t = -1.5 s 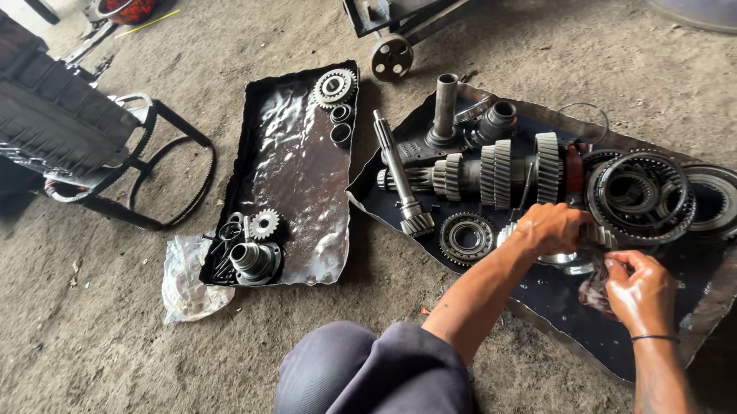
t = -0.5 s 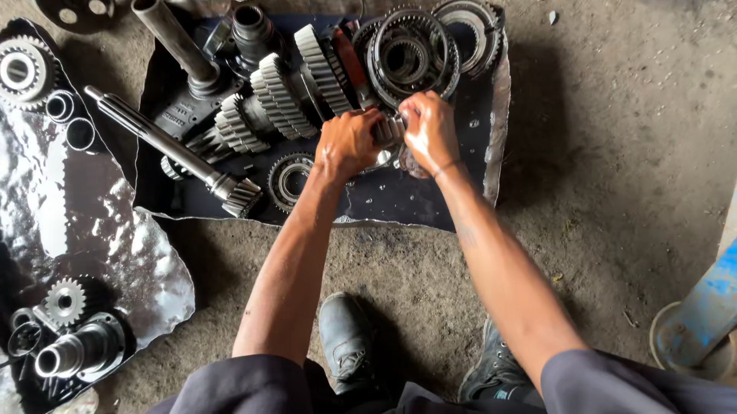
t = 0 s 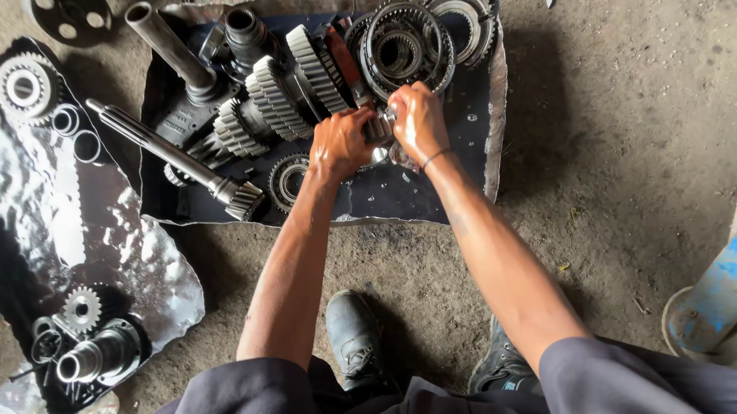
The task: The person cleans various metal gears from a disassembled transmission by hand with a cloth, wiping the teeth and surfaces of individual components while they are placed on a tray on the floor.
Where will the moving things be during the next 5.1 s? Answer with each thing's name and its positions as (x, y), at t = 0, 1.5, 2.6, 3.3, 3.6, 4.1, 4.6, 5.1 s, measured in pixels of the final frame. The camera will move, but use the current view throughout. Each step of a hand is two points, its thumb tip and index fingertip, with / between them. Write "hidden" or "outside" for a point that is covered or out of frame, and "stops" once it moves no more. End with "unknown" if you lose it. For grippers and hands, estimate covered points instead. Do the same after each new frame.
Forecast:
large silver spur gear: (375, 133) (381, 130) (381, 130) (350, 148) (358, 139) (381, 131) (387, 131) (395, 129)
small dirty pinkish-grey rag: (402, 151) (406, 149) (411, 148) (412, 152) (412, 154) (412, 157) (418, 158) (429, 174)
left hand: (382, 141)/(374, 115) (383, 135)/(377, 107) (378, 137)/(371, 110) (353, 154)/(342, 124) (361, 150)/(351, 121) (371, 139)/(371, 111) (383, 138)/(380, 108) (394, 133)/(384, 105)
right hand: (399, 107)/(396, 108) (409, 109)/(405, 108) (411, 116)/(406, 112) (385, 133)/(385, 129) (385, 143)/(384, 139) (412, 123)/(409, 123) (420, 117)/(418, 116) (428, 141)/(427, 141)

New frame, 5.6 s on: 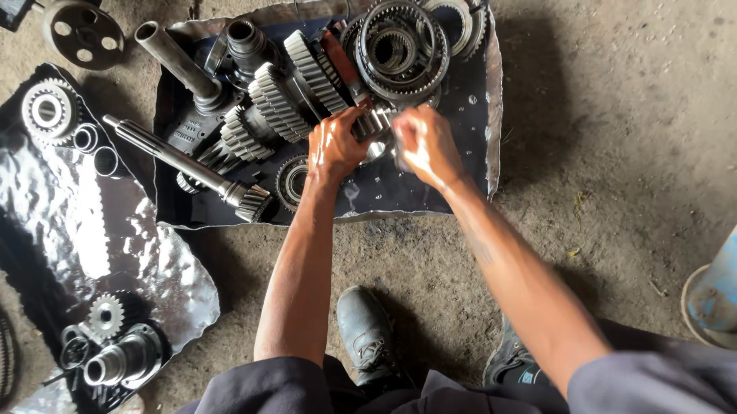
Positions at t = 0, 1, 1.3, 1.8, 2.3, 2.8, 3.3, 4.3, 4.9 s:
large silver spur gear: (371, 130) (383, 127) (375, 129) (382, 131) (385, 128) (387, 130) (386, 133) (378, 131) (389, 135)
small dirty pinkish-grey rag: (401, 153) (434, 155) (400, 143) (450, 169) (421, 146) (425, 151) (414, 153) (408, 150) (436, 134)
left hand: (377, 131)/(365, 109) (379, 135)/(366, 107) (378, 133)/(367, 108) (379, 136)/(367, 108) (385, 138)/(373, 112) (384, 139)/(376, 113) (383, 141)/(376, 112) (379, 144)/(359, 101) (396, 145)/(378, 105)
right hand: (400, 133)/(402, 136) (428, 128)/(427, 119) (399, 114)/(397, 109) (454, 135)/(453, 130) (421, 120)/(421, 117) (411, 115)/(411, 117) (410, 110)/(407, 111) (404, 127)/(405, 107) (422, 115)/(421, 92)

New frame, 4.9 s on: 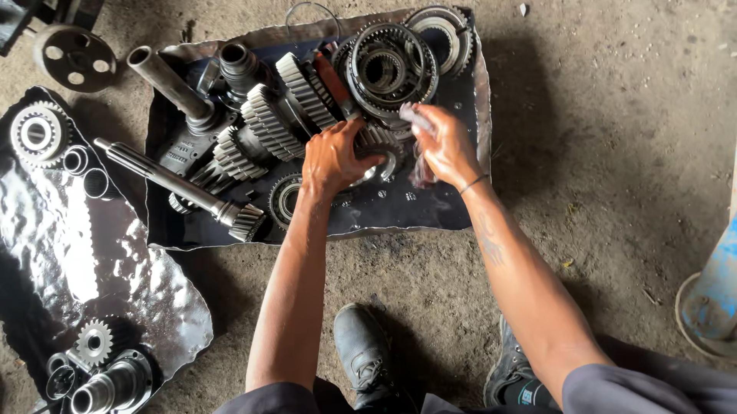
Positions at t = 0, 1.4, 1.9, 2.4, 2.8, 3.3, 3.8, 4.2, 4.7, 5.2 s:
small dirty pinkish-grey rag: (420, 149) (398, 183) (423, 196) (415, 185) (392, 171) (391, 168) (391, 166) (391, 168) (393, 172) (406, 172)
left hand: (381, 162)/(361, 122) (368, 159)/(358, 139) (370, 158)/(359, 134) (374, 156)/(362, 132) (369, 154)/(357, 132) (365, 156)/(355, 133) (367, 158)/(354, 136) (362, 158)/(355, 137) (366, 164)/(355, 140) (373, 165)/(361, 139)
right hand: (406, 131)/(404, 109) (386, 137)/(384, 138) (417, 161)/(416, 160) (414, 155)/(412, 146) (386, 139)/(391, 136) (387, 133)/(386, 130) (387, 134)/(381, 130) (386, 133)/(382, 133) (380, 131)/(377, 131) (407, 146)/(402, 143)

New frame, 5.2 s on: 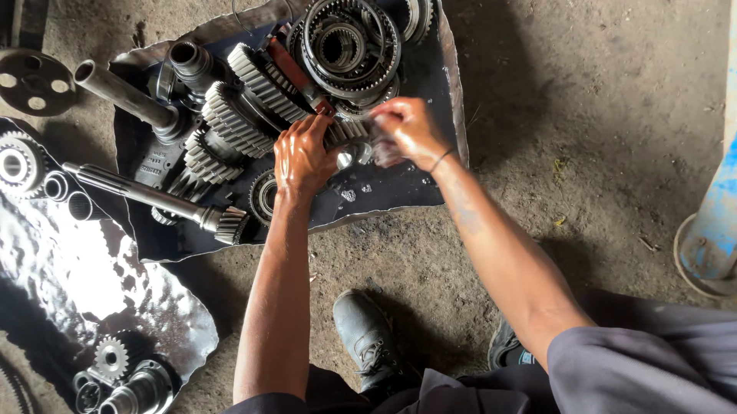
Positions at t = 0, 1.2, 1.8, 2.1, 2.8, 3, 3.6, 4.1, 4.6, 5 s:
small dirty pinkish-grey rag: (386, 147) (379, 158) (433, 117) (408, 145) (391, 142) (390, 151) (392, 150) (414, 169) (416, 158) (416, 142)
right hand: (382, 119)/(376, 116) (368, 123)/(366, 125) (419, 134)/(423, 117) (401, 113)/(400, 107) (376, 120)/(376, 113) (376, 125)/(374, 121) (377, 116)/(370, 113) (410, 137)/(406, 132) (411, 126)/(416, 108) (405, 132)/(409, 121)

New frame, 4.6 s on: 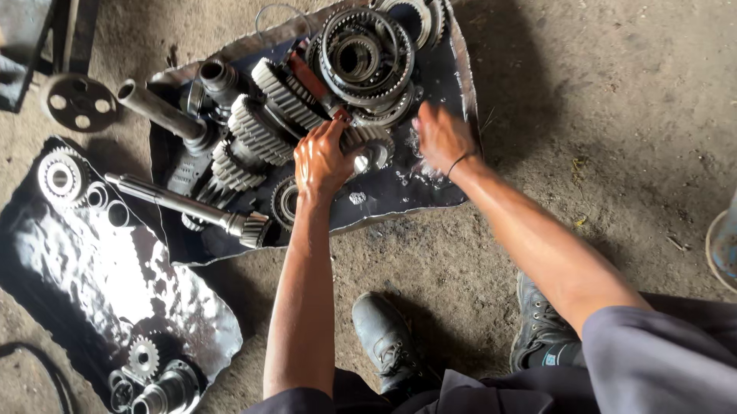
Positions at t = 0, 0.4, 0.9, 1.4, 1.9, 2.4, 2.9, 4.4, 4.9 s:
large silver spur gear: (365, 146) (364, 140) (361, 127) (352, 144) (358, 149) (339, 149) stops
small dirty pinkish-grey rag: (426, 161) (425, 145) (387, 142) (375, 147) (401, 109) (374, 151) (385, 166) (379, 156) (380, 165)
left hand: (362, 148)/(345, 125) (359, 143)/(342, 120) (357, 134)/(338, 110) (352, 162)/(329, 117) (351, 154)/(335, 135) (340, 154)/(321, 135) (338, 160)/(316, 141) stops
right hand: (421, 130)/(425, 112) (415, 136)/(418, 125) (371, 139)/(379, 106) (367, 151)/(363, 119) (390, 109)/(388, 97) (364, 140)/(364, 133) (360, 131)/(359, 127) (353, 136)/(344, 121) (365, 149)/(351, 131)

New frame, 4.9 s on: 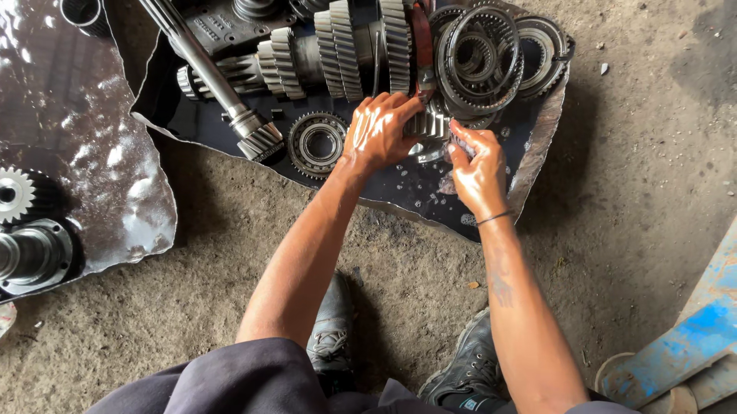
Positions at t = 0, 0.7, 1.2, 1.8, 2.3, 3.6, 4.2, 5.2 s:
large silver spur gear: (427, 130) (422, 129) (432, 129) (439, 137) (434, 135) (438, 139) stops
small dirty pinkish-grey rag: (454, 169) (445, 181) (444, 182) (448, 160) (446, 173) (444, 153) (450, 160) (447, 153)
left hand: (420, 137)/(418, 106) (419, 138)/(416, 109) (425, 142)/(428, 101) (432, 142)/(439, 111) (427, 140)/(433, 111) (427, 143)/(440, 115) stops
right hand: (452, 146)/(454, 123) (455, 134)/(450, 124) (448, 160)/(446, 151) (454, 140)/(454, 130) (457, 138)/(455, 130) (457, 140)/(455, 132) (454, 150)/(454, 146) (462, 139)/(458, 132)

